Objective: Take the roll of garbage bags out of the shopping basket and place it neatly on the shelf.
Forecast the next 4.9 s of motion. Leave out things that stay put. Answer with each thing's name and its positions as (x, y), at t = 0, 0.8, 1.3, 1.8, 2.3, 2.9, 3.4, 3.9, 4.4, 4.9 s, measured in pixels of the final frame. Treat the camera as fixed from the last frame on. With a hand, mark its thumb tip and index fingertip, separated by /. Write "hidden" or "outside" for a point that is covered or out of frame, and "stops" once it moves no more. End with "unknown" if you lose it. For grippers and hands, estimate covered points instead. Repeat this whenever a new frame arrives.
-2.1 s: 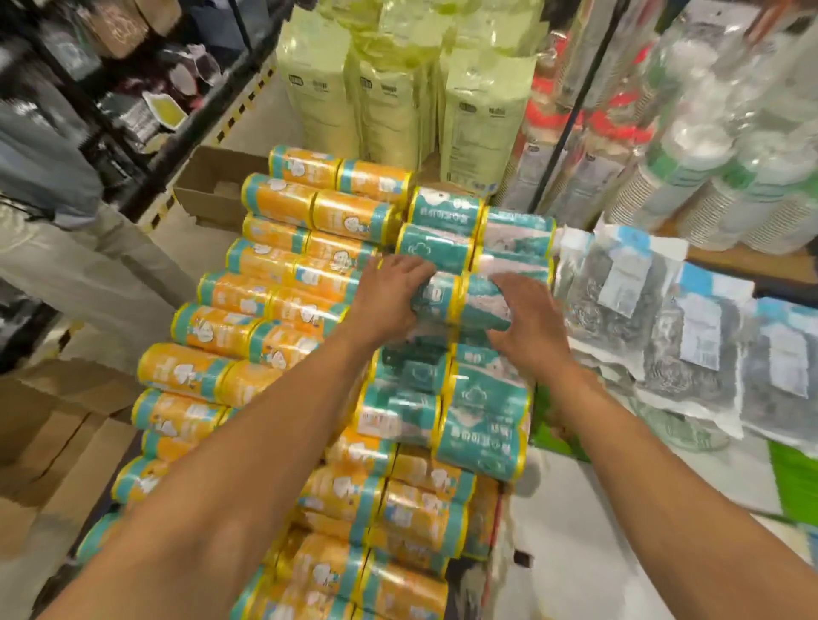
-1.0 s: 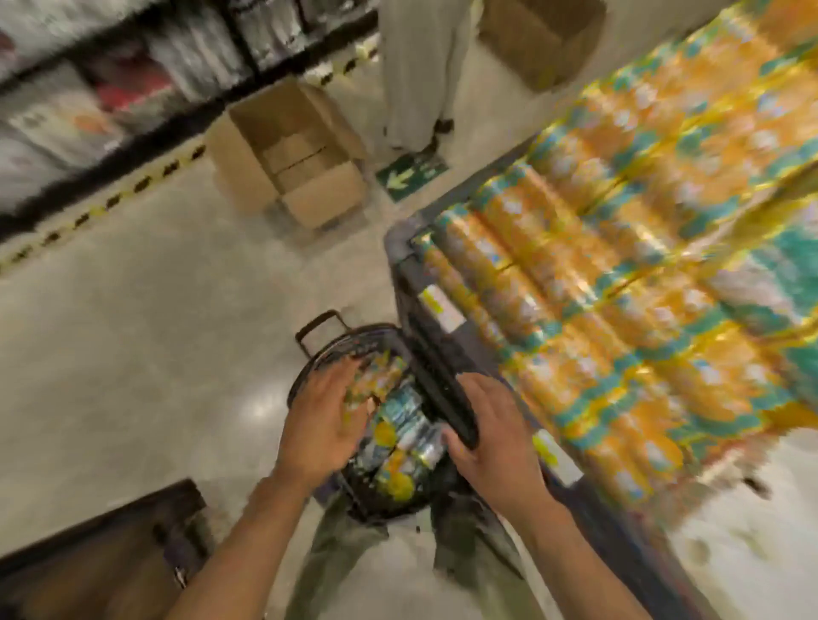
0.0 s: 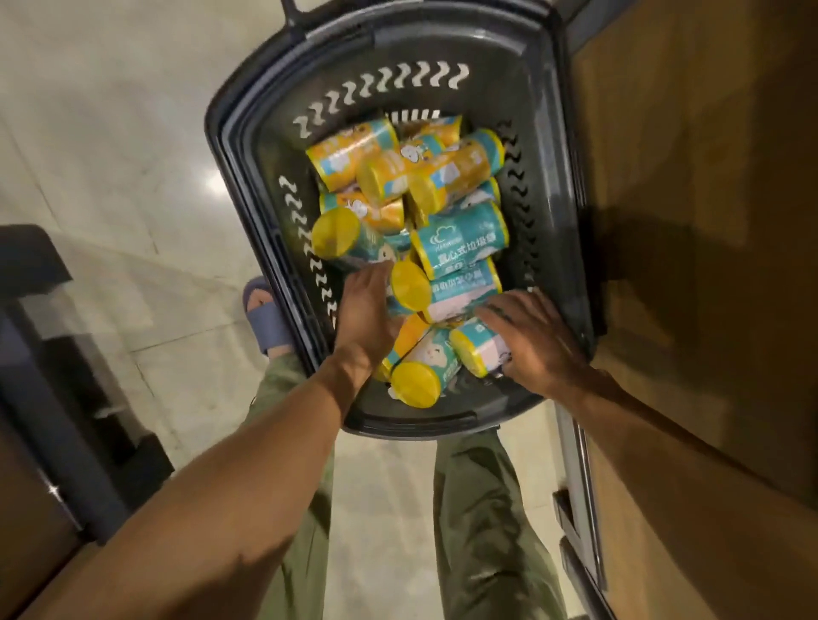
teal garbage bag roll: (351, 240) hidden hidden hidden hidden (360, 241) (361, 208) hidden hidden hidden
teal garbage bag roll: (460, 239) hidden hidden hidden hidden (455, 244) (491, 226) hidden hidden hidden

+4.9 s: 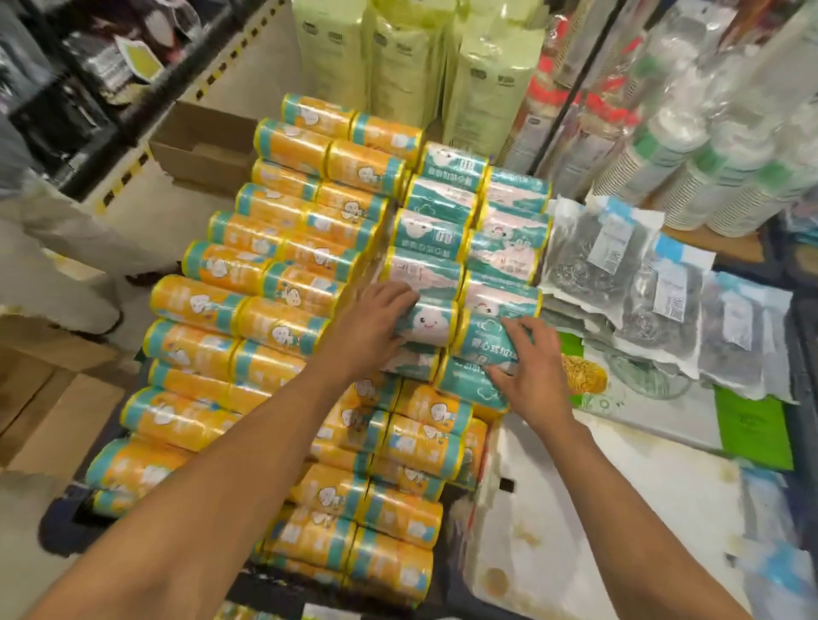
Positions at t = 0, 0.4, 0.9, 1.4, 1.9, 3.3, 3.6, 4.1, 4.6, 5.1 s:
orange garbage bag roll: hidden hidden hidden (231, 589) outside (213, 371) (223, 359) stops
orange garbage bag roll: hidden hidden hidden (254, 572) (230, 592) (287, 394) (298, 390) stops
left hand: (402, 343)/(412, 295) (228, 480)/(204, 433) outside outside outside (139, 395)/(141, 365) (36, 490)/(18, 454) outside (205, 619)/outside outside
right hand: (489, 368)/(506, 322) (376, 475)/(400, 425) outside (259, 575)/(234, 565) outside/(210, 591) (246, 436)/(261, 387) (207, 506)/(230, 450) outside/(200, 608) (224, 574)/(229, 540) (227, 571)/(228, 544)

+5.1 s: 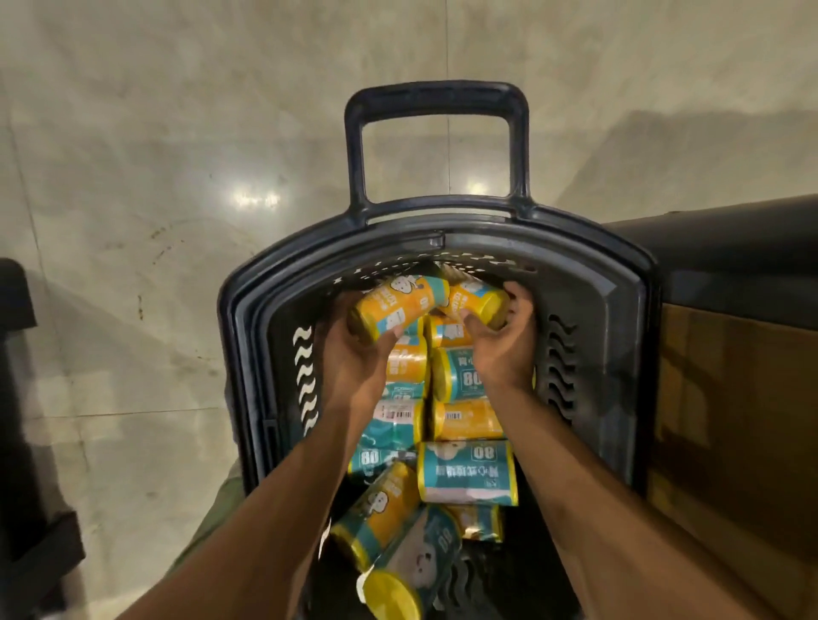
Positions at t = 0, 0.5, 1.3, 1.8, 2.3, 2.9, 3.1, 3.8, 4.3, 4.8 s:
orange garbage bag roll: (400, 303) outside hidden hidden hidden hidden hidden hidden hidden hidden
orange garbage bag roll: (473, 299) outside hidden hidden hidden hidden hidden hidden hidden hidden
teal garbage bag roll: (390, 423) hidden hidden hidden hidden (386, 456) (386, 437) (394, 432) hidden hidden
teal garbage bag roll: (467, 472) (467, 472) hidden hidden hidden (468, 483) (463, 475) (508, 500) hidden hidden
right hand: (464, 313)/(502, 289) outside unknown

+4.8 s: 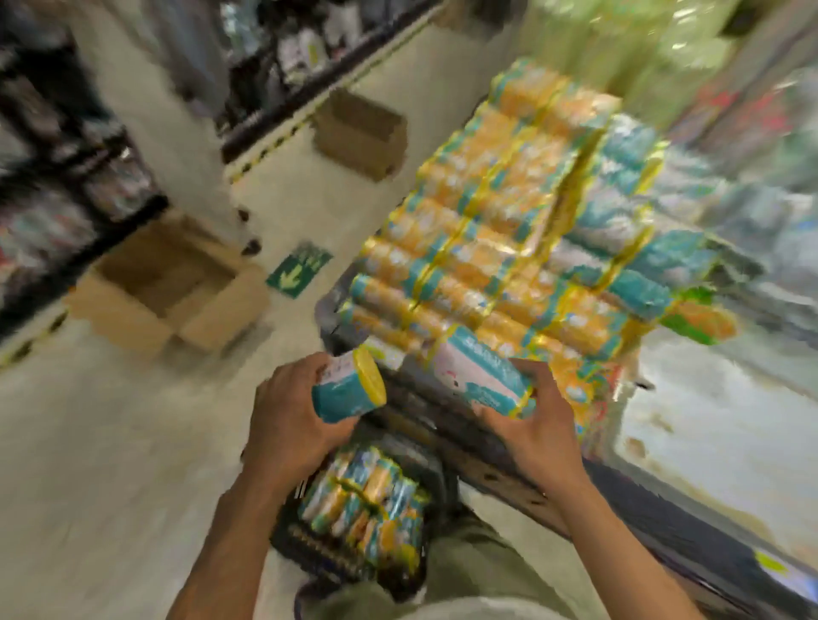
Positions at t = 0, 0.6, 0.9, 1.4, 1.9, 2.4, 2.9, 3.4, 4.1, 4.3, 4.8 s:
teal garbage bag roll: (345, 386) (586, 267) (571, 279) (633, 183) (662, 118) (644, 131) stops
teal garbage bag roll: (482, 372) (643, 302) (625, 312) (700, 216) (714, 148) (699, 151) stops
orange garbage bag roll: hidden hidden hidden hidden hidden hidden hidden hidden (334, 498) (337, 496) (314, 461)
teal garbage bag roll: hidden hidden hidden hidden hidden hidden hidden hidden (411, 540) (391, 508) (406, 463)
left hand: (356, 418)/(332, 361) (588, 285)/(604, 250) (573, 300)/(591, 264) (635, 203)/(654, 159) (666, 128)/(679, 100) (647, 145)/(666, 105) (580, 206)/(573, 170) (349, 518)/(328, 497) (343, 509)/(323, 489) (346, 510)/(329, 493) (324, 497)/(303, 446)
right hand: (475, 409)/(508, 370) (644, 330)/(664, 294) (627, 338)/(643, 303) (700, 245)/(723, 203) (716, 168)/(737, 135) (698, 168)/(715, 136) (664, 227)/(679, 201) (405, 501)/(405, 468) (424, 543)/(396, 528) (398, 525)/(388, 501) (397, 498)/(414, 458)

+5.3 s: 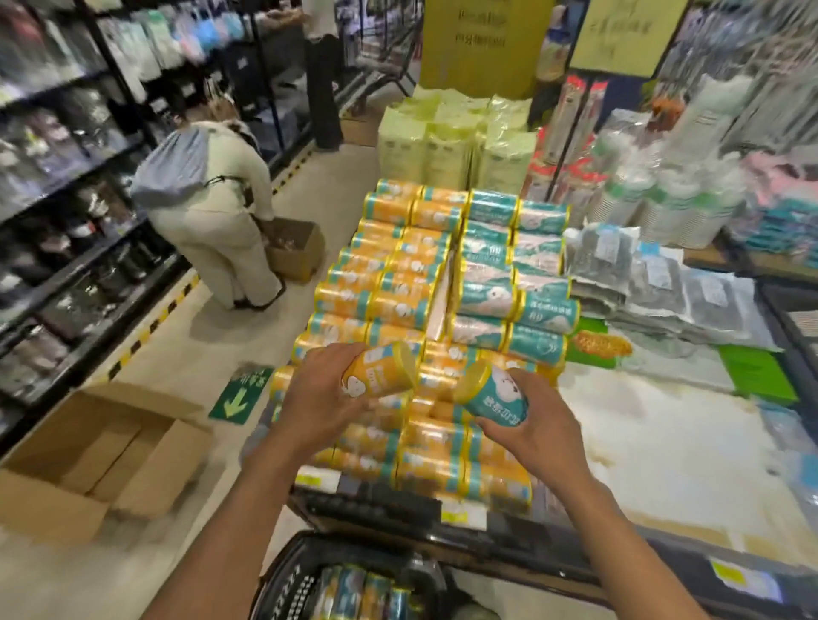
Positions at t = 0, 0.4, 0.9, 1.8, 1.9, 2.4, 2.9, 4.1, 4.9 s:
orange garbage bag roll: (377, 371) (419, 248) (430, 230) hidden hidden hidden hidden hidden (429, 228)
teal garbage bag roll: (492, 392) (505, 252) (489, 223) hidden hidden hidden hidden (491, 225) (491, 225)
orange garbage bag roll: (372, 600) (372, 600) (372, 600) (372, 600) (372, 600) (372, 600) (372, 610) (286, 375) (376, 221)
teal garbage bag roll: (348, 590) (348, 590) (348, 590) (348, 590) (348, 590) (346, 595) (344, 597) (469, 390) (545, 249)
left hand: (380, 400)/(369, 345) (415, 268)/(414, 230) (420, 247)/(429, 219) outside outside outside (384, 611)/outside (305, 407)/(285, 373) (375, 235)/(382, 209)
right hand: (479, 415)/(499, 369) (497, 268)/(513, 238) (479, 239)/(490, 212) (323, 597)/(314, 566) (338, 610)/(327, 584) (361, 601)/(337, 588) (356, 605)/(331, 589) (473, 432)/(484, 380) (541, 271)/(553, 239)

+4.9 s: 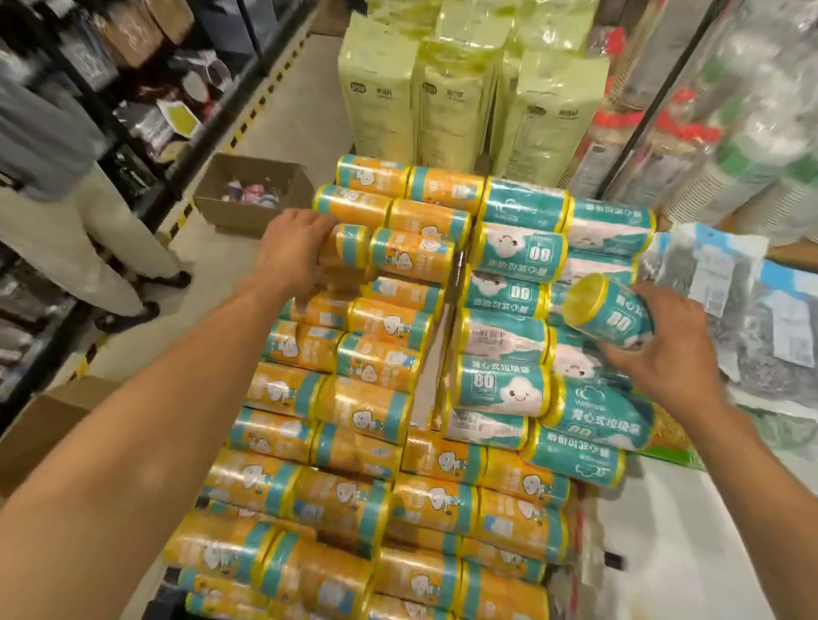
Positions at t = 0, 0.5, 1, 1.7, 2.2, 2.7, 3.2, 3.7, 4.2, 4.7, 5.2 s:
teal garbage bag roll: (608, 312) (612, 259) (610, 272) (610, 272) (610, 272) (610, 272) (610, 272) (610, 272) (610, 272) hidden hidden
orange garbage bag roll: outside outside outside outside outside outside outside (286, 333) (334, 279) hidden hidden
orange garbage bag roll: outside outside outside outside outside outside outside (369, 324) (395, 291) hidden hidden
left hand: (327, 276)/(337, 227) (433, 300)/(427, 244) (443, 407)/(428, 353) outside outside outside outside (261, 373)/(275, 311) (322, 313)/(330, 261) outside outside
right hand: (597, 349)/(625, 295) (600, 296)/(617, 242) (551, 374)/(583, 320) outside outside outside outside (381, 355)/(397, 303) (404, 319)/(415, 274) outside/(259, 586) outside

